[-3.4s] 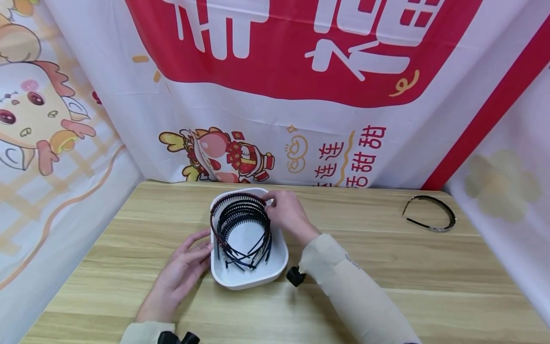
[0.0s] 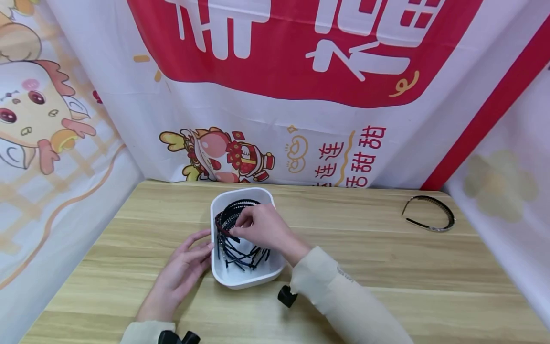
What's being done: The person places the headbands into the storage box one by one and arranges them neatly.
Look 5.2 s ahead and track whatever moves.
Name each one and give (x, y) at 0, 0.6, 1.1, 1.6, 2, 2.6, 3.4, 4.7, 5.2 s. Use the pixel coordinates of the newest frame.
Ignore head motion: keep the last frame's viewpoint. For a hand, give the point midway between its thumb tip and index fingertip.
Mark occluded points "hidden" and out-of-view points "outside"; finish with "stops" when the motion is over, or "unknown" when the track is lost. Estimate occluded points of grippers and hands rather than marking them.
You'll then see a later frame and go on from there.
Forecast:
right hand: (230, 231) (229, 235) (230, 237) (230, 246) (231, 251) (231, 251) (240, 236) (407, 210) (430, 225)

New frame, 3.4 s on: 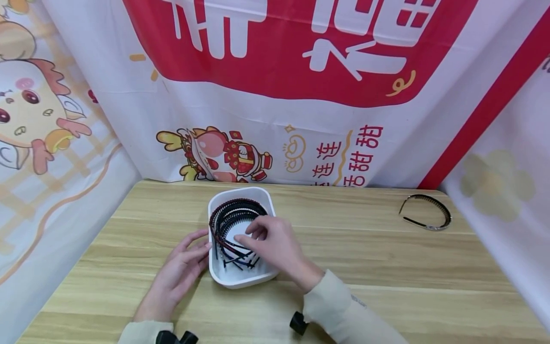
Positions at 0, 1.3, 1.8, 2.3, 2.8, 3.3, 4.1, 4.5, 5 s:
black headband with silver decoration: (427, 211) (427, 211) (428, 210) (428, 211) (427, 210) (412, 206) (352, 194) (311, 195) (263, 203)
right hand: (238, 236) (404, 209) (427, 224) (433, 228) (433, 226) (416, 222) (363, 204) (325, 198) (281, 200)

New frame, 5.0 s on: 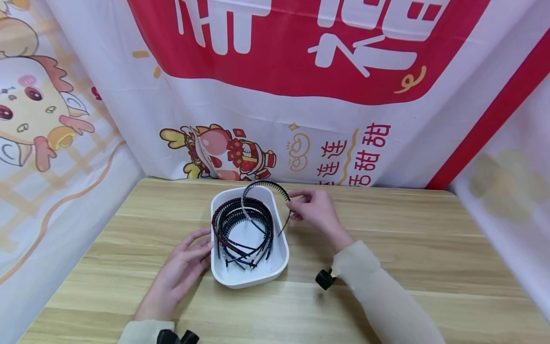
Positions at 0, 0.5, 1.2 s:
black headband with silver decoration: (266, 203) (245, 216) (242, 220)
right hand: (285, 200) (263, 206) (258, 209)

